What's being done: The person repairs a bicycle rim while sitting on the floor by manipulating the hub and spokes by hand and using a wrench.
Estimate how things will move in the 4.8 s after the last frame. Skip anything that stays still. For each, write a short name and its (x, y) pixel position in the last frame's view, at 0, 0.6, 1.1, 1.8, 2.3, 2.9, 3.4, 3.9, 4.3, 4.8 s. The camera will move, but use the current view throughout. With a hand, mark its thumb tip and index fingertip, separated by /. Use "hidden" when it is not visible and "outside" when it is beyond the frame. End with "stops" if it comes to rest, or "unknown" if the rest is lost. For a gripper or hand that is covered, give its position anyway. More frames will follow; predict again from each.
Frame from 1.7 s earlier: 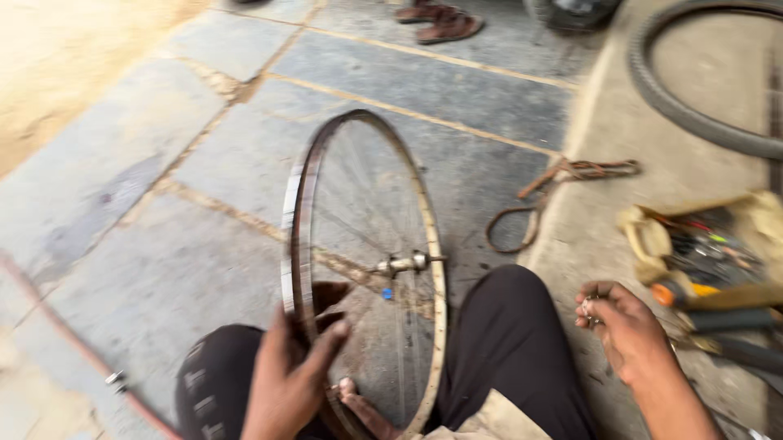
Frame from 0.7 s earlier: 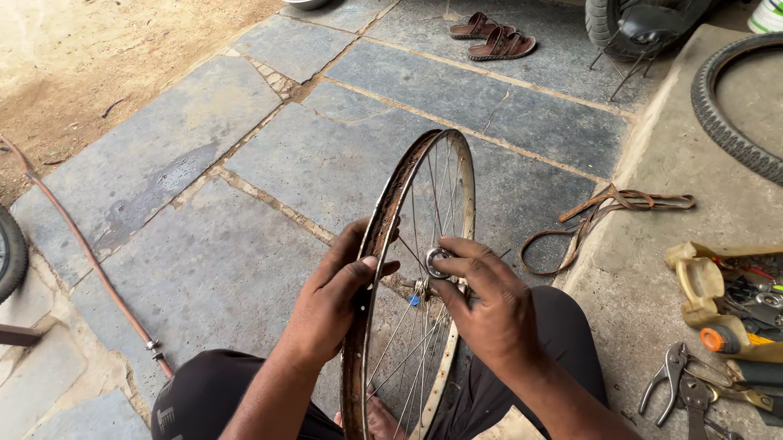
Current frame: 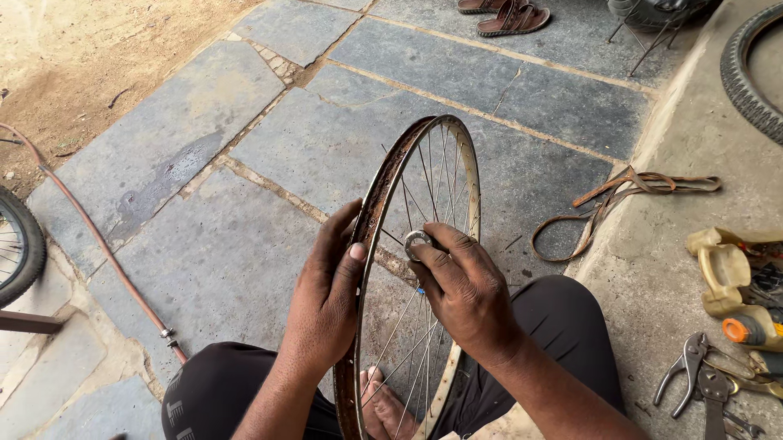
round metal spoke key: (417, 244) (393, 249) (394, 250) (471, 260) (474, 264) (472, 261) (465, 264) (460, 262) (411, 257) (388, 254)
left hand: (360, 243)/(356, 207) (336, 264)/(347, 227) (334, 272)/(349, 235) (339, 274)/(354, 239) (343, 279)/(355, 243) (342, 276)/(355, 242) (343, 276)/(356, 242) (342, 275)/(355, 241) (348, 280)/(360, 242) (343, 283)/(355, 243)
right hand: (413, 265)/(418, 245) (387, 270)/(396, 251) (387, 269)/(392, 253) (453, 275)/(471, 260) (449, 275)/(474, 265) (450, 276)/(470, 263) (447, 280)/(464, 266) (447, 280)/(462, 263) (400, 276)/(418, 263) (388, 271)/(394, 253)

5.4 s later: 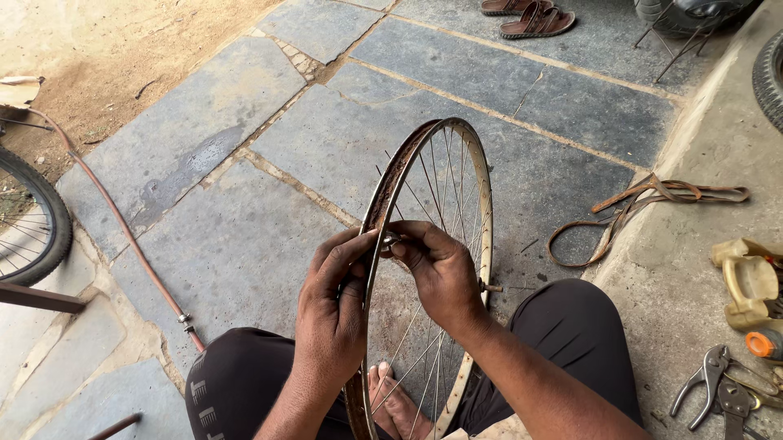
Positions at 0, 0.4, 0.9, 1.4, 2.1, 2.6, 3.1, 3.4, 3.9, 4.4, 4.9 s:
rusty spoked bicycle wheel: (421, 279) (430, 266) (438, 244) (417, 266) (419, 267) (417, 272) (414, 271) (425, 268) (422, 266) (420, 266) (429, 265)
round metal spoke key: (389, 243) (392, 247) (400, 235) (387, 234) (371, 241) (374, 245) (390, 244) (409, 247) (408, 258) (408, 267) hidden
flat dark wrench: (734, 416) (734, 416) (702, 411) (640, 387) (446, 310) (458, 318) (597, 356) stops
left hand: (358, 266)/(374, 237) (362, 230)/(370, 243) (374, 231)/(381, 231) (370, 224)/(378, 237) (354, 221)/(363, 232) (353, 230)/(364, 239) (371, 229)/(378, 242) (389, 234)/(392, 239) (379, 249)/(377, 236) (382, 252)/(380, 222) (383, 285)/(367, 253)
right hand: (397, 246)/(387, 230) (483, 300)/(495, 269) (686, 419)/(708, 395) unknown

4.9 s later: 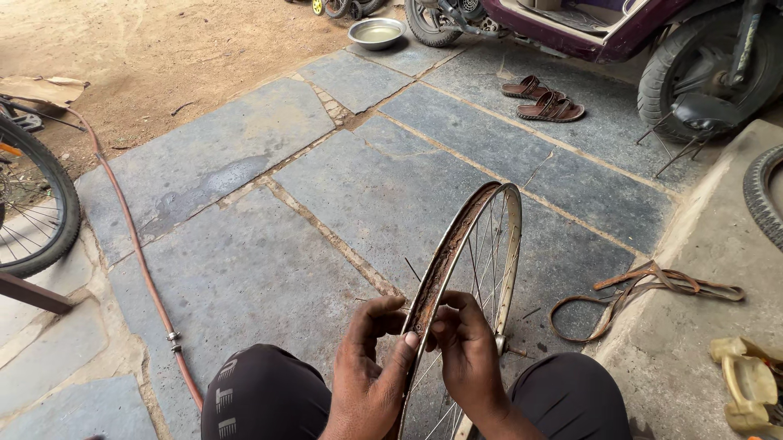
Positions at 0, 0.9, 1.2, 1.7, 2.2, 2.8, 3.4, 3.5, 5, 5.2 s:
left hand: (415, 339)/(402, 304) (422, 345)/(414, 305) (420, 341)/(407, 323) (426, 342)/(418, 316) (425, 343)/(419, 312) (429, 344)/(423, 313) (428, 342)/(416, 318) (428, 342)/(413, 319) (428, 346)/(417, 309) (432, 344)/(420, 318)
right hand: (437, 322)/(431, 308) (439, 322)/(430, 314) (427, 348)/(438, 320) (450, 332)/(446, 319) (450, 325)/(446, 318) (453, 326)/(453, 315) (443, 341)/(446, 325) (442, 345)/(443, 327) (452, 328)/(451, 327) (447, 347)/(446, 329)

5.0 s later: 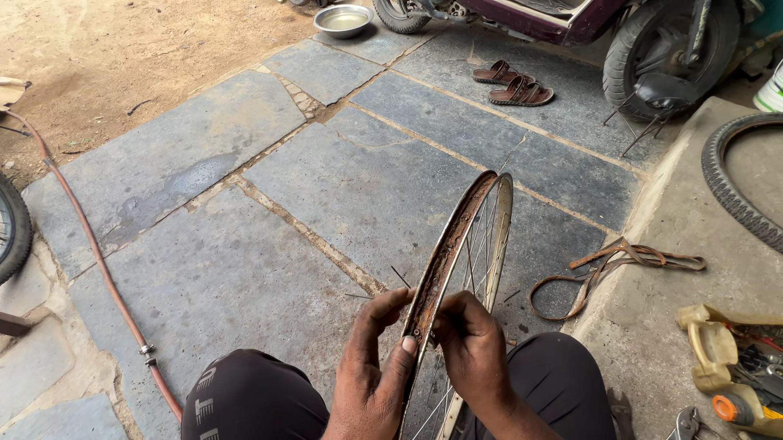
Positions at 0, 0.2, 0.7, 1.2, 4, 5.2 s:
rusty spoked bicycle wheel: (454, 314) (459, 314) (462, 312) (462, 312) (507, 287) (472, 301)
left hand: (414, 338)/(402, 301) (418, 336)/(405, 310) (420, 335)/(405, 308) (423, 335)/(410, 305) (469, 303)/(463, 283) (430, 306)/(436, 291)
right hand: (438, 317)/(436, 316) (433, 337)/(432, 319) (441, 338)/(439, 318) (441, 333)/(439, 310) (539, 334)/(534, 318) (454, 295)/(448, 299)

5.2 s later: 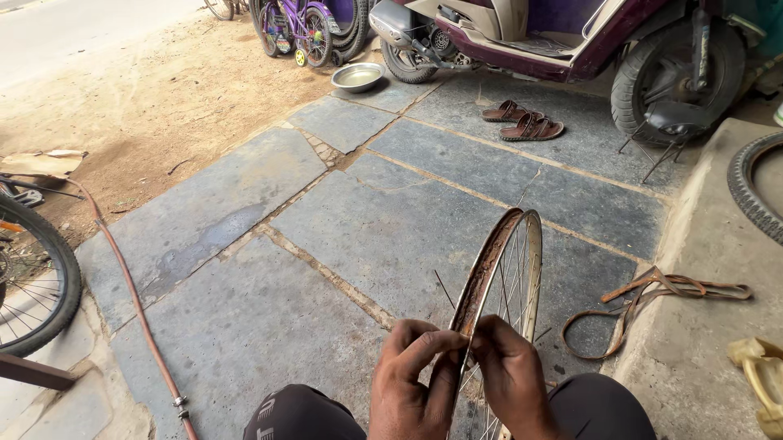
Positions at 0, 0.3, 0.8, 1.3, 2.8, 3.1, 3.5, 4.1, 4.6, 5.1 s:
rusty spoked bicycle wheel: (493, 342) (489, 345) (492, 348) (502, 352) (525, 357) (539, 366) (539, 318) (514, 333) (489, 355) (484, 353)
round metal spoke key: hidden hidden hidden (480, 348) outside (582, 346) (568, 332) (531, 368) (487, 360) (479, 362)
left hand: (452, 349)/(457, 334) (446, 359)/(449, 344) (454, 362)/(449, 350) (466, 364)/(453, 358) (494, 372)/(466, 330) (555, 363)/(507, 323) (495, 388)/(441, 334) (484, 366)/(461, 332) (451, 345)/(448, 341) (437, 349)/(439, 345)
right hand: (475, 336)/(470, 340) (459, 368)/(457, 344) (457, 344)/(457, 350) (477, 351)/(476, 341) outside (592, 355)/(581, 341) (575, 328)/(560, 318) (542, 370)/(532, 355) (480, 384)/(490, 364) (469, 385)/(481, 364)

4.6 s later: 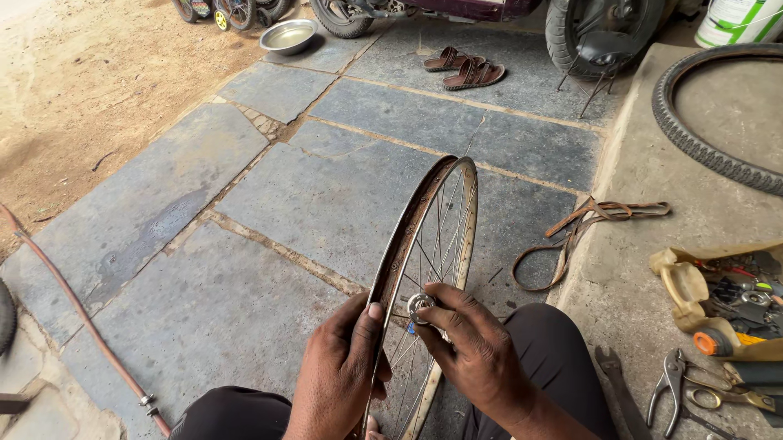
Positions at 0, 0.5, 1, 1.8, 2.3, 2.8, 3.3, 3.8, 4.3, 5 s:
rusty spoked bicycle wheel: (420, 303) (417, 303) (426, 306) (432, 306) (435, 305) (437, 303) (444, 304) (436, 306) stops
round metal spoke key: (421, 308) (414, 311) (422, 312) (412, 319) (414, 319) (413, 311) (418, 328) (417, 338) (414, 330) (415, 325)
left hand: (378, 300)/(383, 297) (368, 306)/(376, 302) (373, 303)/(381, 295) (381, 304)/(384, 300) (383, 306)/(388, 296) (386, 309)/(390, 293) (390, 332)/(377, 300) (388, 335)/(387, 298) (384, 329)/(372, 303) (390, 324)/(379, 310)
right hand: (417, 332)/(422, 312) (407, 334)/(415, 313) (412, 335)/(423, 315) (415, 330)/(415, 309) (388, 333)/(398, 321) (406, 300)/(394, 310) (402, 333)/(417, 304) (406, 315)/(403, 335) (415, 330)/(399, 333) (418, 320)/(403, 326)

